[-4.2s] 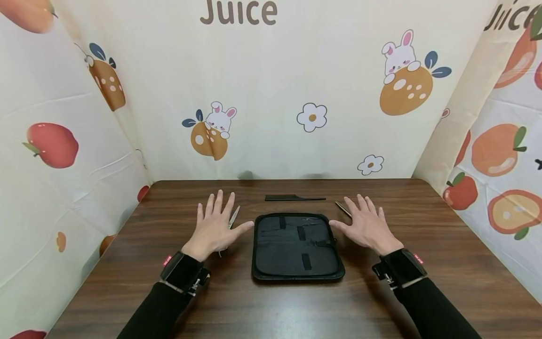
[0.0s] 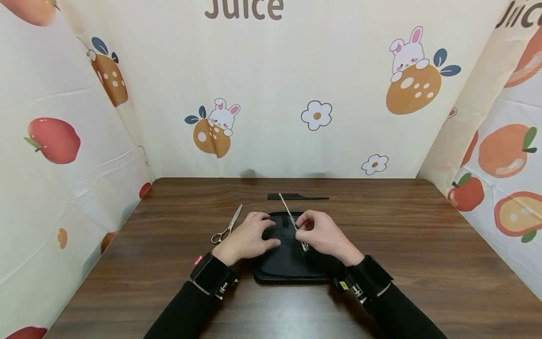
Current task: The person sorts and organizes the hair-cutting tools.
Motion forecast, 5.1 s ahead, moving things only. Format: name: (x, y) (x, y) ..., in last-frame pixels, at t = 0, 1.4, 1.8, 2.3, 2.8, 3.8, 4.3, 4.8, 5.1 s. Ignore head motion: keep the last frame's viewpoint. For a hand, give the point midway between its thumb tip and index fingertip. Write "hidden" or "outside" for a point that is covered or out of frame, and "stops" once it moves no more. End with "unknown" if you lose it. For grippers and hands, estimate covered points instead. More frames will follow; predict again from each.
silver thinning scissors: (293, 221) (283, 222) (280, 221) (277, 220) (274, 215) (263, 215) (263, 220) stops
left hand: (278, 234) (280, 212) (280, 213) (277, 211) (275, 209) (262, 217) (260, 222) stops
right hand: (299, 231) (287, 231) (298, 233) (313, 253) (314, 257) stops

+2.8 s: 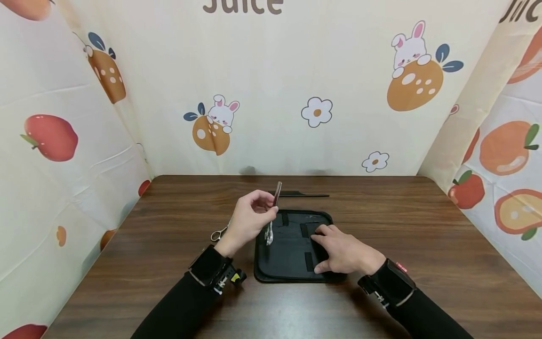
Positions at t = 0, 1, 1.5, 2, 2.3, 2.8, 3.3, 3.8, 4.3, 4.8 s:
silver thinning scissors: (274, 213) (262, 213) (262, 218) (262, 219) (263, 219) (266, 219) (270, 219) (278, 218) (277, 219) (272, 220)
left hand: (275, 207) (262, 215) (260, 220) (261, 221) (263, 221) (264, 223) (269, 222) (277, 221) (275, 220) (267, 223)

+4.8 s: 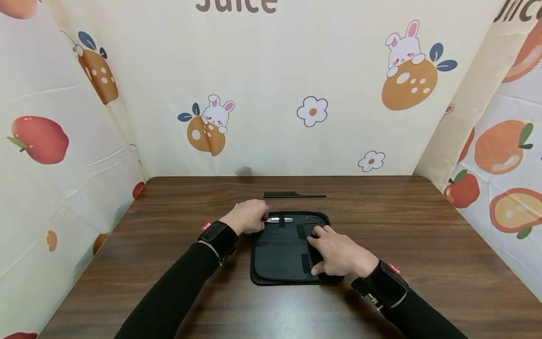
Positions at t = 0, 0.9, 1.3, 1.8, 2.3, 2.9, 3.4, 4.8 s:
silver thinning scissors: (268, 220) (276, 218) (273, 219) (273, 219) (272, 219) (275, 218) (277, 218) (286, 219)
left hand: (263, 224) (273, 221) (267, 221) (260, 223) (259, 224) (260, 222) (263, 222) (275, 221)

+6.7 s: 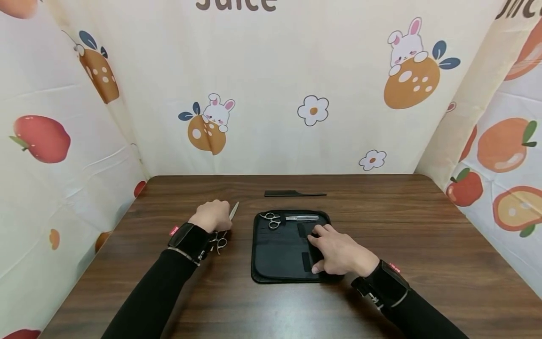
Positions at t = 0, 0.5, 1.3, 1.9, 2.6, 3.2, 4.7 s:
silver pointed hair-cutting scissors: (229, 222) (227, 227) (241, 220) (255, 223) (264, 219) (278, 216) (308, 214)
left hand: (223, 224) (222, 237) (234, 231) (251, 231) (261, 228) (276, 224) (285, 224)
right hand: (310, 255) (310, 255) (310, 254) (310, 255) (310, 255) (299, 228) (311, 202)

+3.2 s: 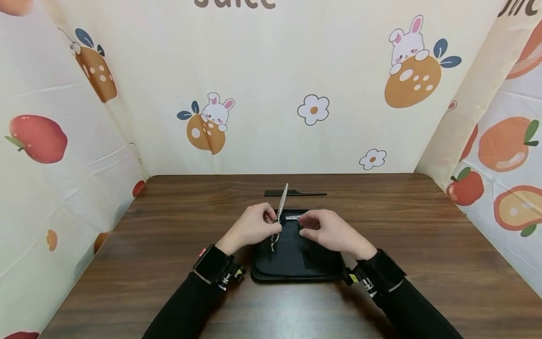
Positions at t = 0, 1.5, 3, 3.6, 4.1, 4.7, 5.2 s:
silver pointed hair-cutting scissors: (279, 216) (309, 214) (322, 225) (320, 228) (311, 228) (307, 229) (313, 228)
left hand: (276, 224) (285, 224) (276, 239) stops
right hand: (299, 228) (312, 202) (326, 227) (323, 229) (313, 229) (308, 230) (318, 229)

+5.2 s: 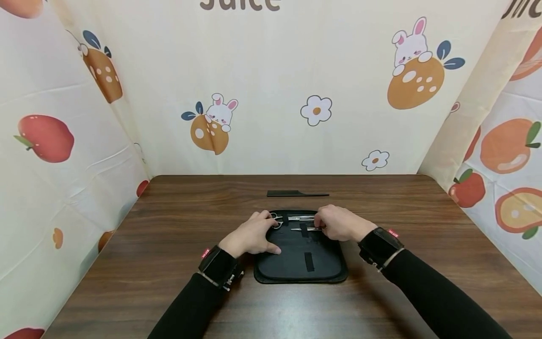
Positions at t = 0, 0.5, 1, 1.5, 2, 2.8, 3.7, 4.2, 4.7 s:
silver pointed hair-cutting scissors: (316, 229) (312, 229) (309, 229) (311, 229) (310, 229) (309, 230) (306, 227) (305, 230) (304, 232)
right hand: (321, 229) (315, 230) (312, 229) (320, 231) (317, 232) (312, 231) (310, 228) (309, 230) (307, 221)

